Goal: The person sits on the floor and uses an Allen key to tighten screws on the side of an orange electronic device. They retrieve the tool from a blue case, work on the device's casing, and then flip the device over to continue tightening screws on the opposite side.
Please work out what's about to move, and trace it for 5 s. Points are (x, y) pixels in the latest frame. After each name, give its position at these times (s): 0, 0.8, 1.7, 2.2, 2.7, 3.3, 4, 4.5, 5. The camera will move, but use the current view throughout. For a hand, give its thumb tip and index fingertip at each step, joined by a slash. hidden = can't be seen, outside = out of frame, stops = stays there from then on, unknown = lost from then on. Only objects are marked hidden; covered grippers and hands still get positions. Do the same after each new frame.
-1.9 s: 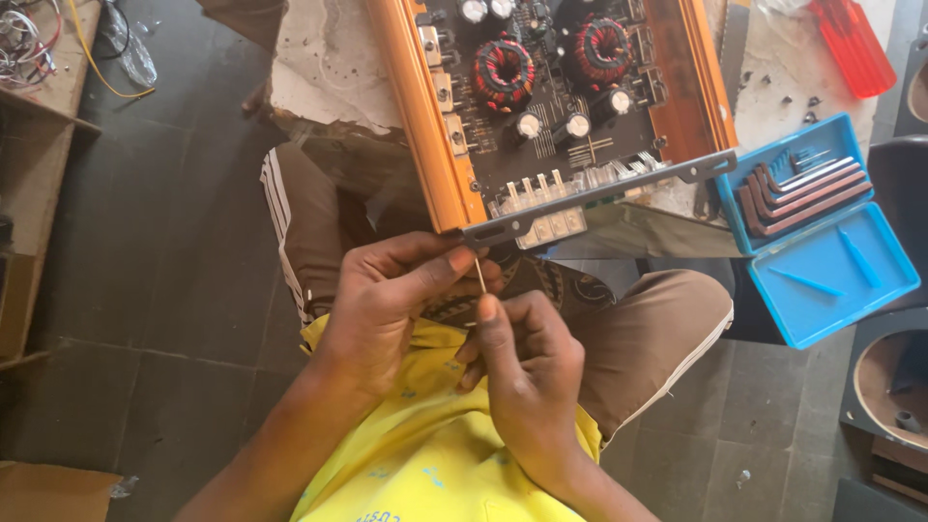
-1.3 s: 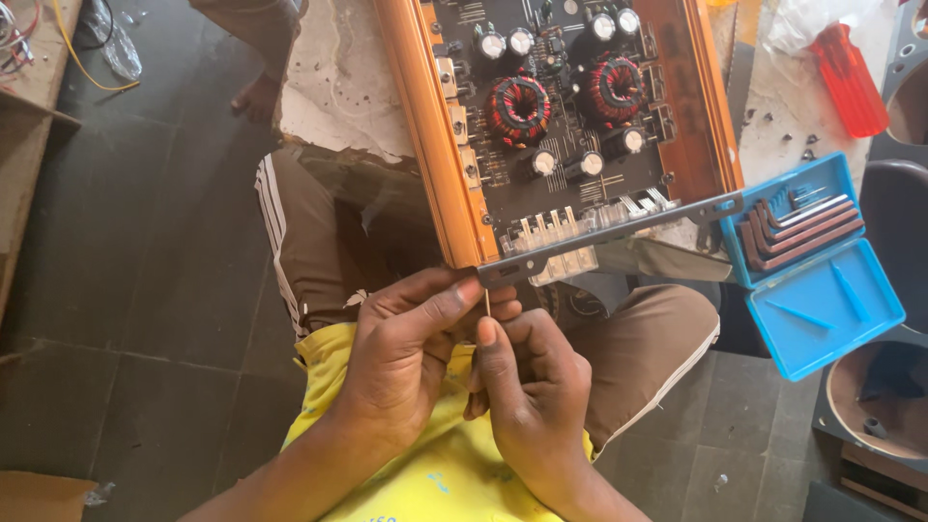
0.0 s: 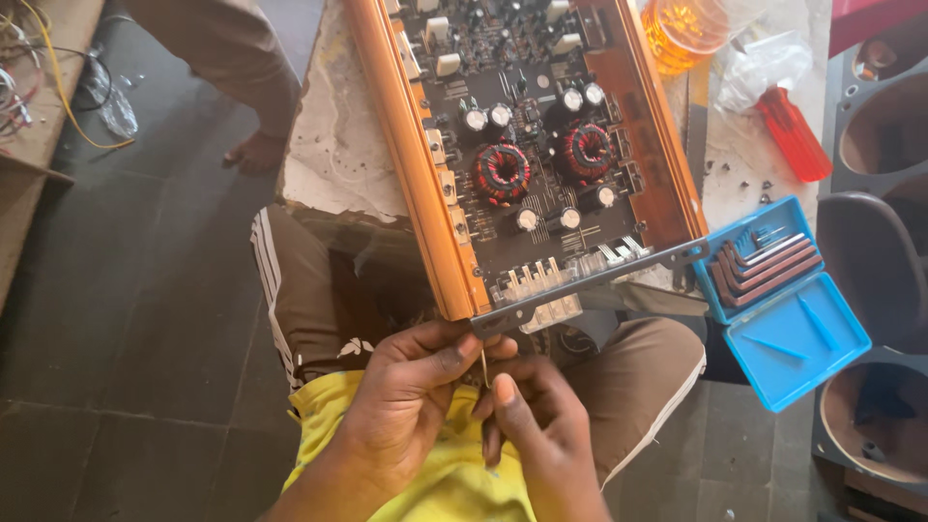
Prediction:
small silver Allen key: (486, 370) (492, 361) stops
left hand: (463, 344)/(485, 336) (460, 333)/(482, 324) (457, 327)/(489, 334) (461, 336)/(484, 332) (466, 336)/(500, 349) (467, 327)/(495, 329) (468, 330)/(505, 341) (466, 330)/(500, 339) (463, 328)/(489, 326)
right hand: (502, 384)/(494, 378) (495, 388)/(515, 370) (524, 372)/(473, 403) (492, 377)/(491, 384) (511, 378)/(480, 387) (498, 377)/(479, 380) (498, 373)/(493, 369) (502, 372)/(491, 381) (516, 370)/(496, 373)

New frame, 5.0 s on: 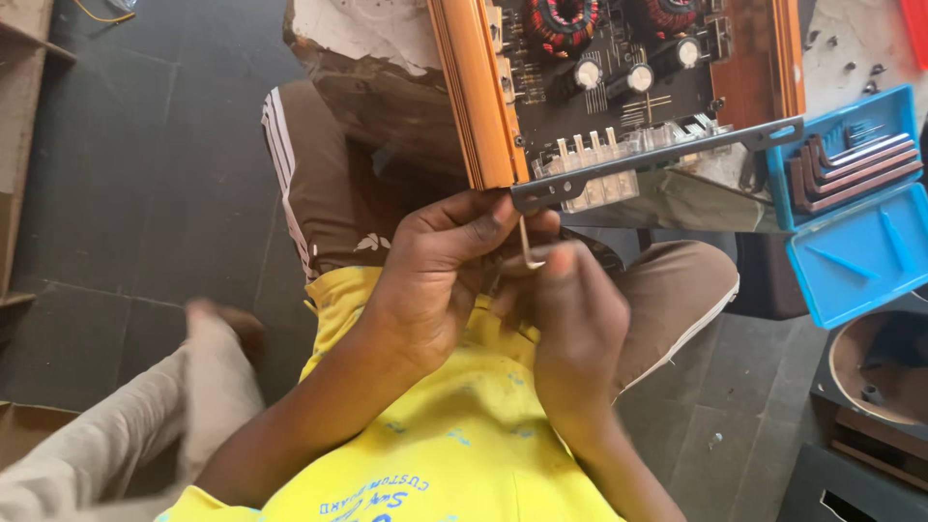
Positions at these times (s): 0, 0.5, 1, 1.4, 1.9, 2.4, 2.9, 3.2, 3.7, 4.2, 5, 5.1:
small silver Allen key: (525, 244) (521, 241) (527, 253) (528, 249) (525, 251) (521, 237) (526, 252) (517, 237) (510, 232) (510, 231) (502, 235) (500, 234)
left hand: (495, 208)/(524, 210) (497, 205)/(525, 202) (501, 218)/(529, 217) (505, 220)/(532, 222) (498, 219)/(518, 214) (489, 217)/(519, 219) (503, 227)/(522, 216) (495, 236)/(518, 228) (539, 279)/(513, 259) (538, 286)/(498, 280) (536, 279)/(501, 302) (533, 276)/(503, 301)
right hand: (551, 258)/(527, 262) (519, 257)/(535, 253) (545, 269)/(511, 288) (542, 258)/(530, 278) (511, 265)/(533, 250) (527, 258)/(502, 270) (527, 268)/(534, 274) (516, 258)/(529, 285) (515, 255)/(528, 263) (519, 257)/(519, 248) (505, 266)/(505, 270) (504, 262)/(504, 271)

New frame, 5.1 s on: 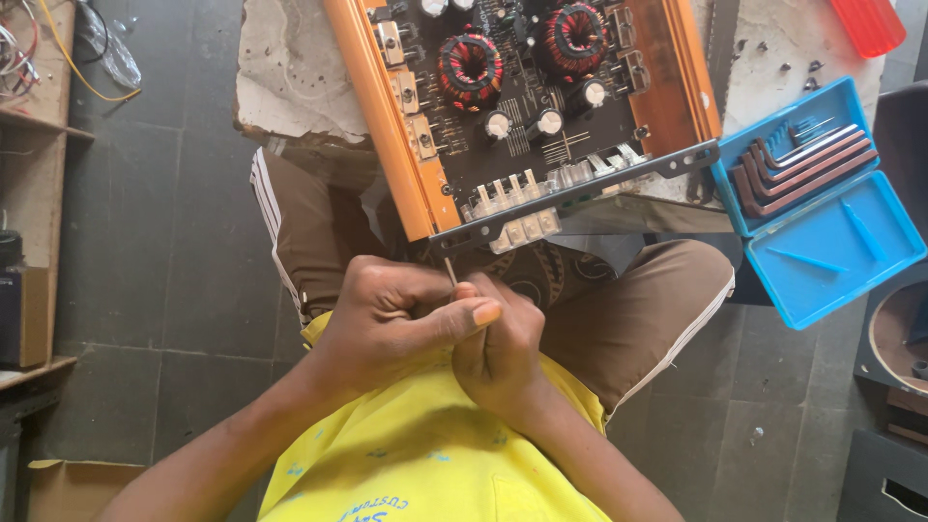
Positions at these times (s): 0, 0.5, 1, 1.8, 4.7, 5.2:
small silver Allen key: (451, 273) (448, 268) (553, 272) (638, 276) hidden hidden
left hand: (480, 313)/(459, 337) (408, 286)/(444, 332) (494, 300)/(489, 310) (772, 73)/(812, 53) unknown
right hand: (460, 297)/(463, 306) (448, 290)/(461, 301) (542, 319)/(559, 320) (618, 279)/(623, 281) unknown

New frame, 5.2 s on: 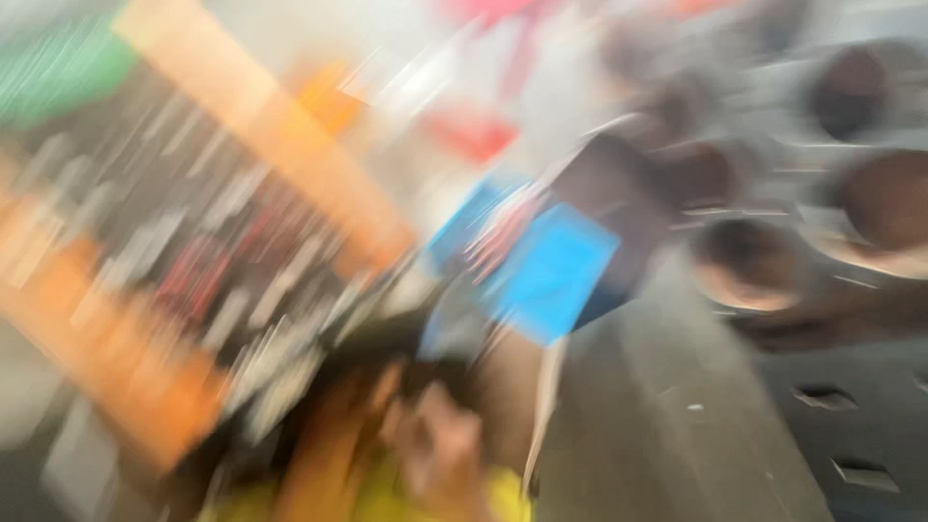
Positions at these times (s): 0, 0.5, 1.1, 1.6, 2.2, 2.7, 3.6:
orange amplifier with exposed circuit board: (188, 239) (188, 239) (188, 239) (188, 239) (188, 239) (161, 229) (114, 313)
small silver Allen key: hidden (435, 336) (439, 323) (364, 383) (362, 408) (359, 438) (394, 422)
small dark screw: hidden (429, 318) (433, 305) (353, 369) (364, 387) (377, 408) (404, 390)
left hand: (391, 368)/(400, 367) (430, 366)/(431, 339) (438, 346)/(436, 316) (345, 382)/(353, 375) (268, 474)/(277, 463) (173, 430)/(144, 418) outside
right hand: (398, 400)/(405, 409) (446, 361)/(445, 372) (450, 345)/(449, 358) (373, 400)/(379, 409) (303, 484)/(307, 481) (361, 448)/(363, 436) (402, 427)/(397, 420)

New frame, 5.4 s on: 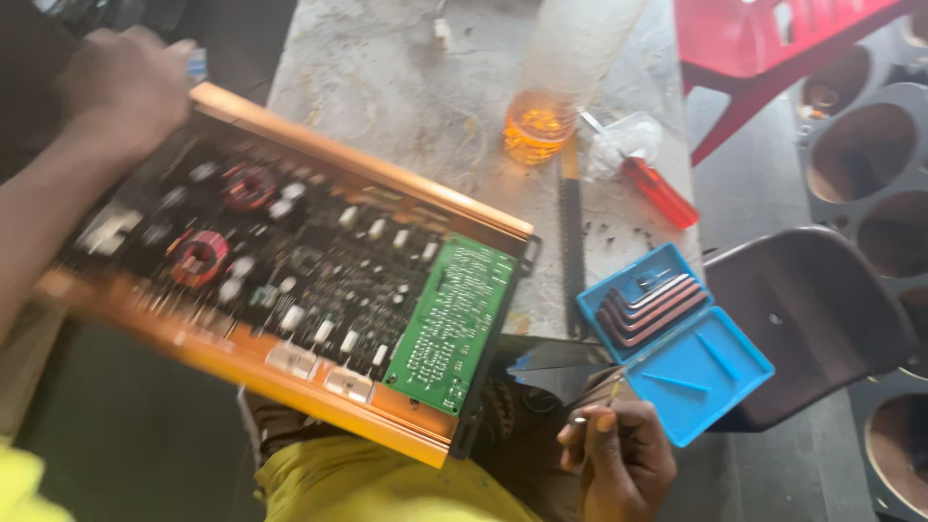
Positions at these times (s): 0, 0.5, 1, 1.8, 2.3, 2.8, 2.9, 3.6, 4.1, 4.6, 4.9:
orange amplifier with exposed circuit board: (297, 273) (322, 286) (354, 305) stops
small silver Allen key: (609, 397) (616, 423) (541, 415) (506, 390) (504, 387) (611, 462) hidden hidden hidden hidden hidden
small dark screw: (621, 373) (624, 404) (533, 396) (498, 375) hidden hidden hidden hidden hidden hidden hidden
right hand: (607, 416)/(594, 418) (610, 439)/(604, 437) (545, 442)/(547, 438) (509, 412)/(514, 413) (513, 411)/(516, 413) (609, 478)/(603, 488) (605, 478)/(600, 492) (593, 444)/(591, 453) (590, 454)/(588, 460) (576, 455)/(575, 462) (586, 453)/(580, 459)

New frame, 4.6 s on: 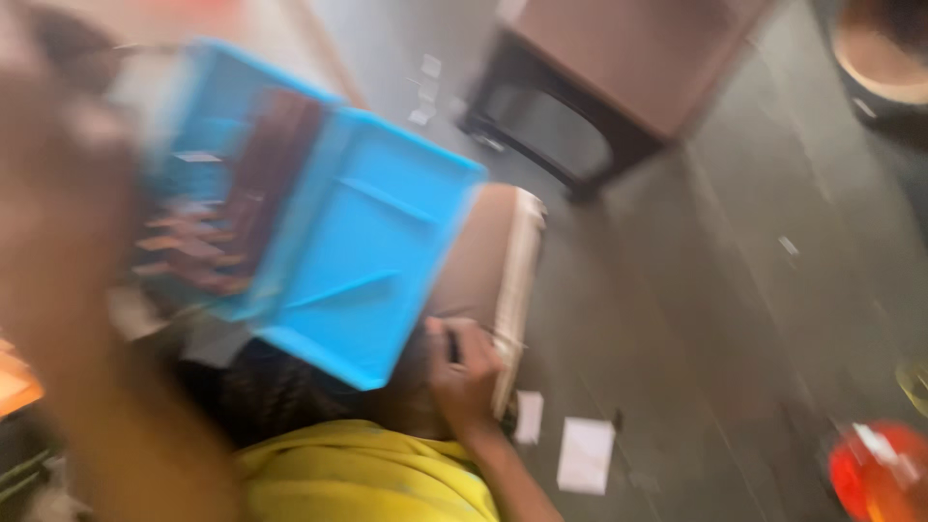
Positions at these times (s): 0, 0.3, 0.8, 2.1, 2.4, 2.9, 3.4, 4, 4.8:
small silver Allen key: hidden hidden (338, 403) (222, 417) (163, 406) (142, 418) (145, 452) (156, 437) (166, 431)
small dark screw: hidden hidden hidden (204, 408) (139, 396) (121, 400) (110, 415) hidden hidden
left hand: (83, 91)/(102, 60) (141, 146)/(131, 92) (292, 374)/(328, 368) (184, 425)/(214, 390) (147, 438)/(157, 380) (140, 441)/(161, 375) (136, 435)/(151, 397) (161, 404)/(209, 370) (139, 429)/(158, 400)
right hand: (435, 323)/(441, 329) (449, 311)/(451, 318) (368, 416)/(375, 410) (240, 433)/(252, 432) (193, 425)/(203, 422) (175, 432)/(168, 433) (140, 481)/(192, 450) (176, 448)/(185, 473) (173, 439)/(182, 460)

